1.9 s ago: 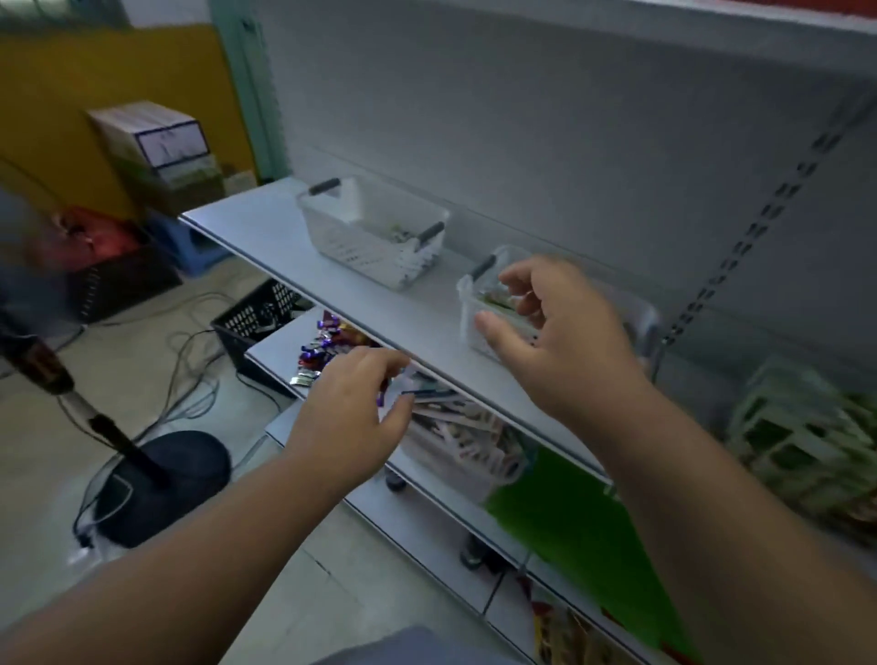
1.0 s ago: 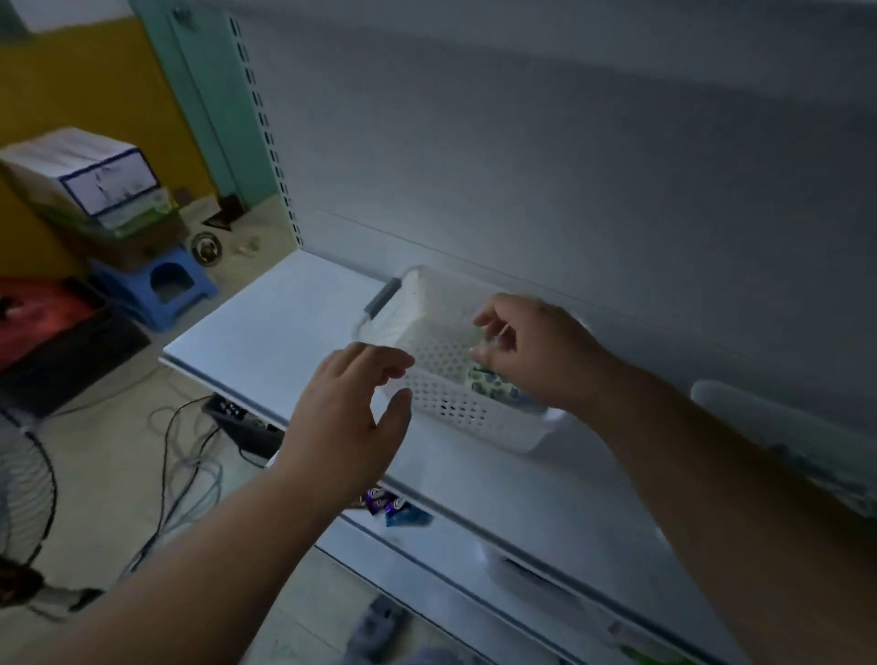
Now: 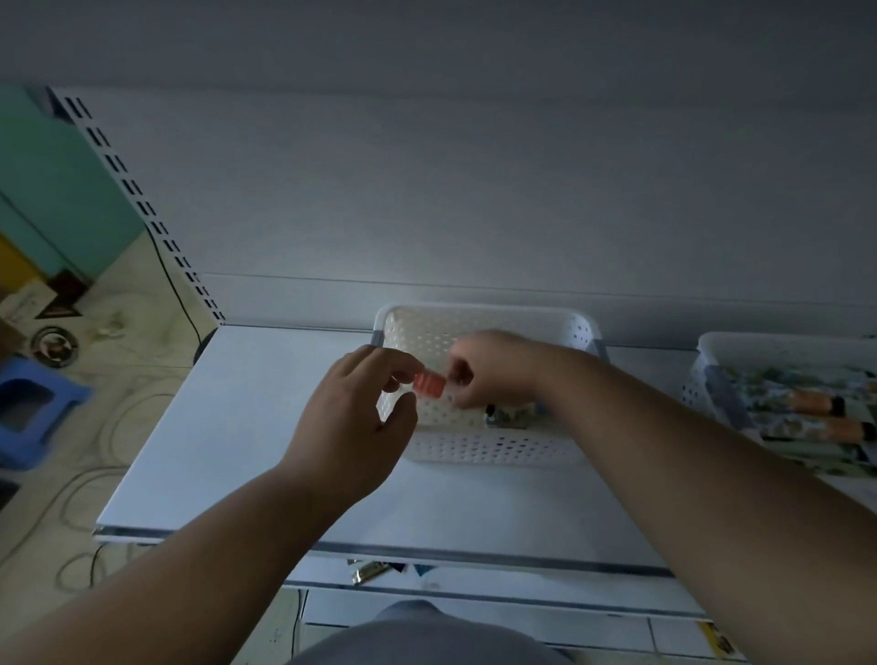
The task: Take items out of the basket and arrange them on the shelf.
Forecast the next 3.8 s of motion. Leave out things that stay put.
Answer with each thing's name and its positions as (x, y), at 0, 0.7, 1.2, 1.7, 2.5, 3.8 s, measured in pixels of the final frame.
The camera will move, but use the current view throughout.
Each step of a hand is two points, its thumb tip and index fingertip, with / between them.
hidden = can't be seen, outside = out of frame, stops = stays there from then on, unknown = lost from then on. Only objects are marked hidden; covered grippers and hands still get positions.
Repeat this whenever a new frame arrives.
pink tube with red label: (432, 384) (632, 361) (672, 380) outside outside outside
pink tube with red label: hidden hidden (543, 410) (816, 487) outside outside
left hand: (406, 398)/(418, 372) (520, 420)/(528, 430) (525, 419)/(531, 407) (812, 496)/(823, 474) outside outside
right hand: (454, 397)/(454, 395) (629, 386)/(609, 361) (666, 402)/(639, 373) outside outside outside

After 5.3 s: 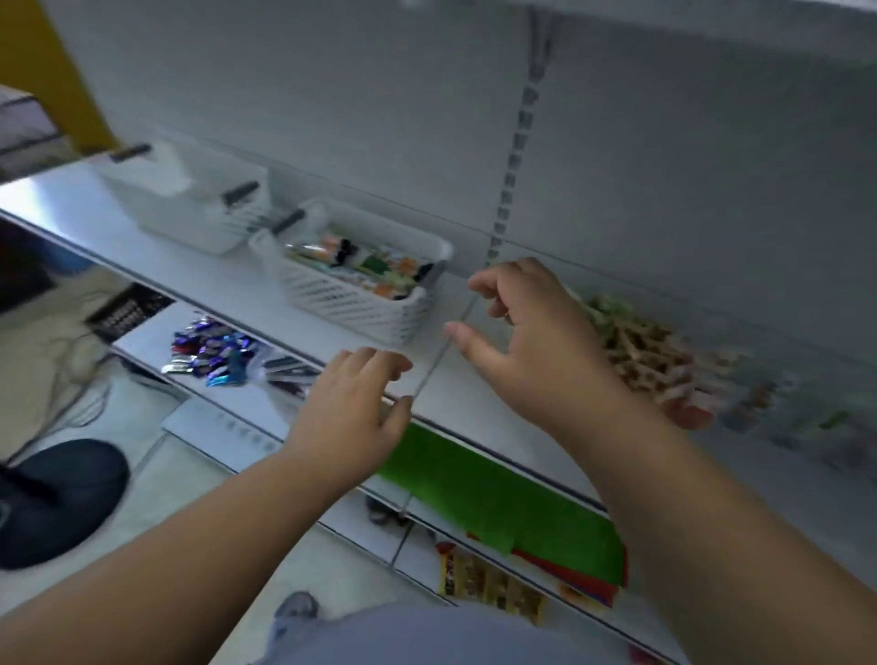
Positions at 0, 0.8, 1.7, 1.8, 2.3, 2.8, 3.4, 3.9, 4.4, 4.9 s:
green and blue floral tube: (191, 197) (191, 197) (195, 198) (177, 162) (164, 127) (156, 126) (188, 296) (515, 448) (792, 452) (750, 379)
green and blue floral tube: (200, 192) (200, 192) (224, 204) (226, 206) (238, 212) (140, 126) (239, 277) (477, 395) (664, 417) (684, 428)
left hand: (405, 399)/(405, 367) (97, 237)/(105, 220) (136, 155)/(147, 148) (141, 155)/(153, 149) (219, 216)/(235, 208) (148, 122)/(146, 123) (232, 270)/(243, 280) (477, 394)/(479, 409) (664, 427)/(685, 432) (678, 446)/(689, 441)
right hand: (449, 321)/(467, 284) (122, 170)/(135, 155) (201, 208)/(210, 210) (187, 174)/(196, 168) (166, 144)/(174, 134) (149, 115)/(186, 135) (223, 275)/(211, 274) (532, 421)/(533, 408) (803, 434)/(805, 455) (755, 370)/(760, 379)

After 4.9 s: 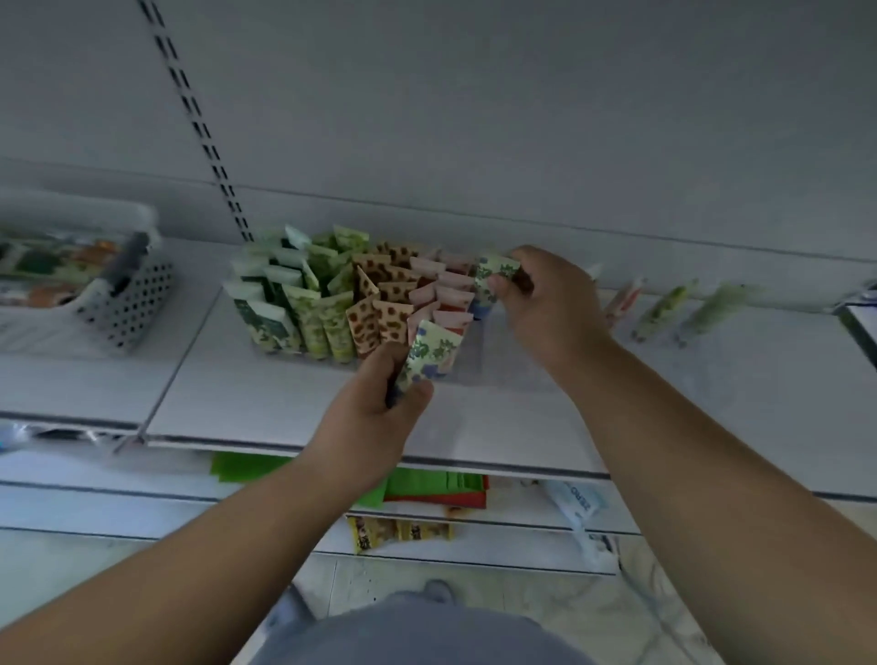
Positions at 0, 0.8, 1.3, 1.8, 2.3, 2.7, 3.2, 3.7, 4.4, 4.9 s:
green and blue floral tube: (426, 359) (501, 326) (478, 323) hidden hidden hidden hidden hidden hidden hidden
left hand: (428, 379)/(432, 371) (473, 379)/(462, 358) (460, 402)/(458, 370) (312, 409)/(307, 376) outside outside outside outside outside outside/(53, 552)
right hand: (495, 273)/(504, 279) (518, 306)/(527, 315) (485, 304)/(493, 283) (290, 313)/(306, 267) outside outside outside outside outside outside

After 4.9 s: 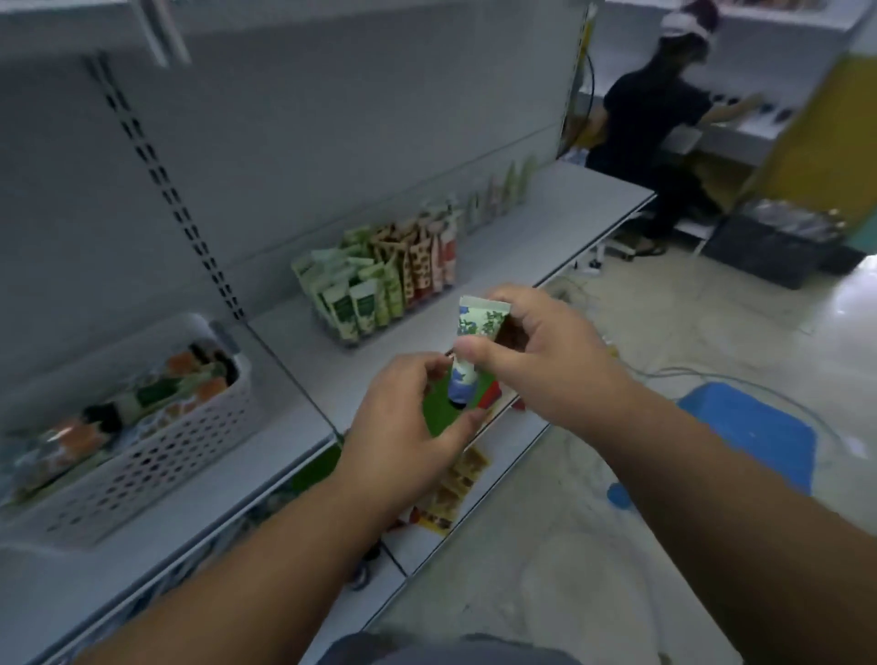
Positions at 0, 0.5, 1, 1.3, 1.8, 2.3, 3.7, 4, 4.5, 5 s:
green and blue floral tube: (473, 350) (511, 247) (462, 233) (455, 244) (459, 249) hidden hidden hidden hidden hidden
pale blue tube with orange fruit print: hidden hidden hidden hidden hidden hidden outside outside (226, 325) (517, 225)
pale blue tube with orange fruit print: hidden hidden hidden hidden hidden hidden (42, 426) (45, 448) (291, 270) (598, 156)
left hand: (486, 411)/(458, 365) (508, 297)/(474, 281) (491, 289)/(453, 278) (489, 291)/(451, 283) (490, 286)/(454, 276) (378, 337)/(347, 332) outside outside (222, 312)/(227, 330) (516, 223)/(523, 226)
right hand: (452, 338)/(475, 337) (511, 218)/(514, 225) (471, 210)/(467, 209) (462, 220)/(456, 217) (464, 231)/(457, 216) (356, 263)/(337, 235) (15, 412)/(8, 409) (55, 442)/(59, 431) (279, 284)/(290, 261) (586, 161)/(588, 146)

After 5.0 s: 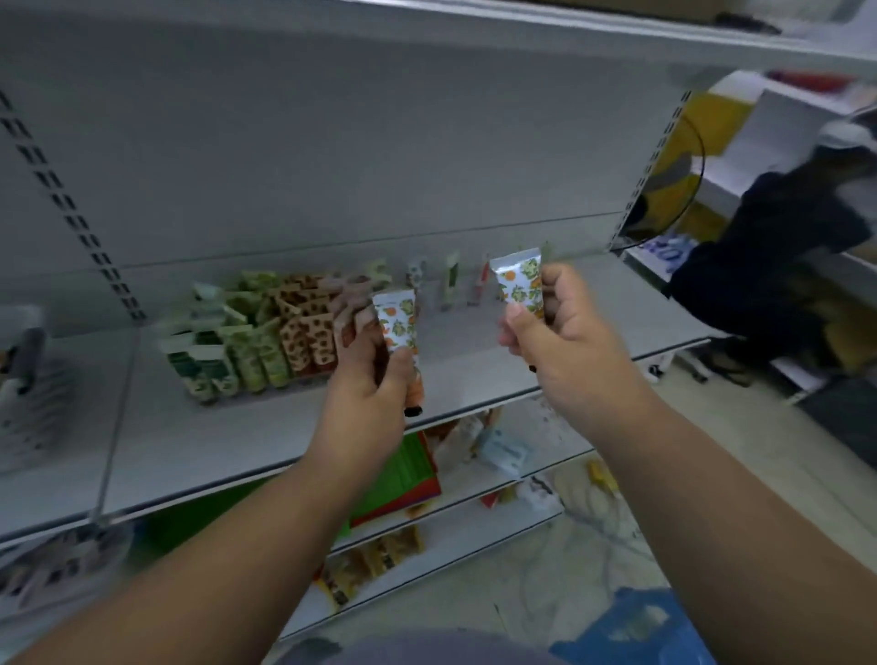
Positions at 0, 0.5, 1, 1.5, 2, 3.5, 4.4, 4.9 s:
pale blue tube with orange fruit print: (401, 348) (422, 338) (432, 336) (444, 322) (436, 270) hidden hidden hidden
pale blue tube with orange fruit print: (523, 302) (481, 268) (440, 264) (434, 280) stops
left hand: (402, 345)/(410, 352) (419, 336)/(417, 334) (434, 333)/(445, 336) (448, 321)/(462, 316) (463, 363)/(435, 344) outside outside outside
right hand: (507, 302)/(507, 284) (473, 260)/(481, 237) (440, 244)/(436, 238) (447, 251)/(446, 257) (440, 247)/(448, 251) outside outside outside

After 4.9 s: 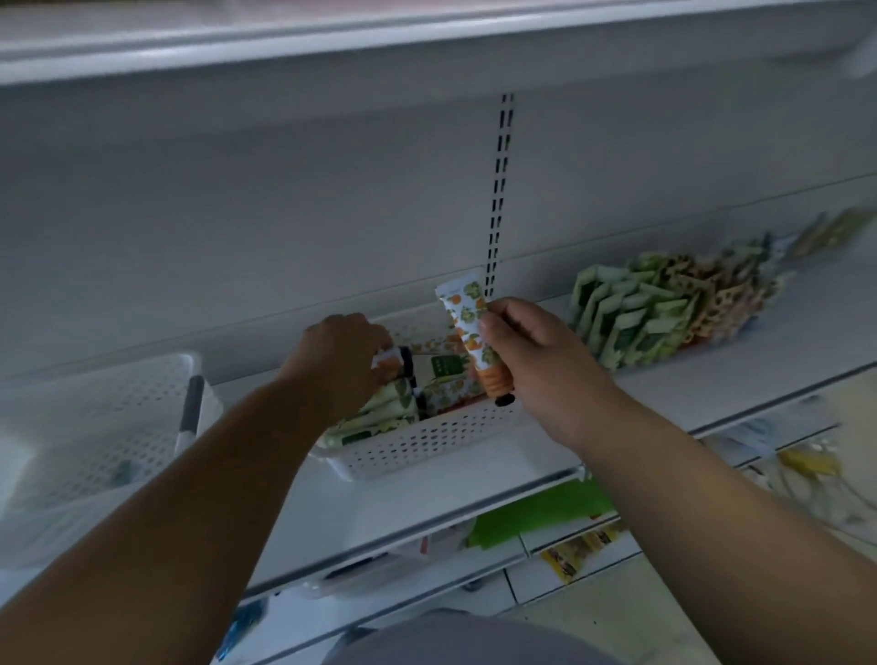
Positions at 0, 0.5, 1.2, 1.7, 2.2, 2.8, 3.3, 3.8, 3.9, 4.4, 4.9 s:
pale blue tube with orange fruit print: (477, 339) (739, 341) outside (842, 237) (793, 258) (831, 259) hidden hidden hidden hidden hidden
pale blue tube with orange fruit print: (382, 363) (648, 375) (849, 330) (818, 289) (835, 288) (817, 256) (847, 259) hidden hidden hidden hidden
pale blue tube with orange fruit print: hidden hidden hidden hidden hidden hidden hidden hidden hidden (486, 389) (450, 360)
left hand: (390, 361)/(387, 342) (643, 372)/(634, 350) (837, 355)/(847, 345) (827, 321)/(824, 307) (840, 311)/(850, 294) (823, 334)/(781, 308) (828, 335)/(800, 314) (722, 423)/(691, 403) (674, 450)/(644, 427) (493, 448)/(483, 425) (414, 387)/(413, 370)
right hand: (481, 316)/(470, 335) (750, 316)/(738, 339) outside (874, 215)/(861, 220) (821, 231)/(810, 228) (821, 238)/(826, 240) (845, 253)/(831, 235) (811, 346)/(768, 316) (740, 371)/(707, 344) (491, 367)/(477, 354) (471, 368)/(473, 350)

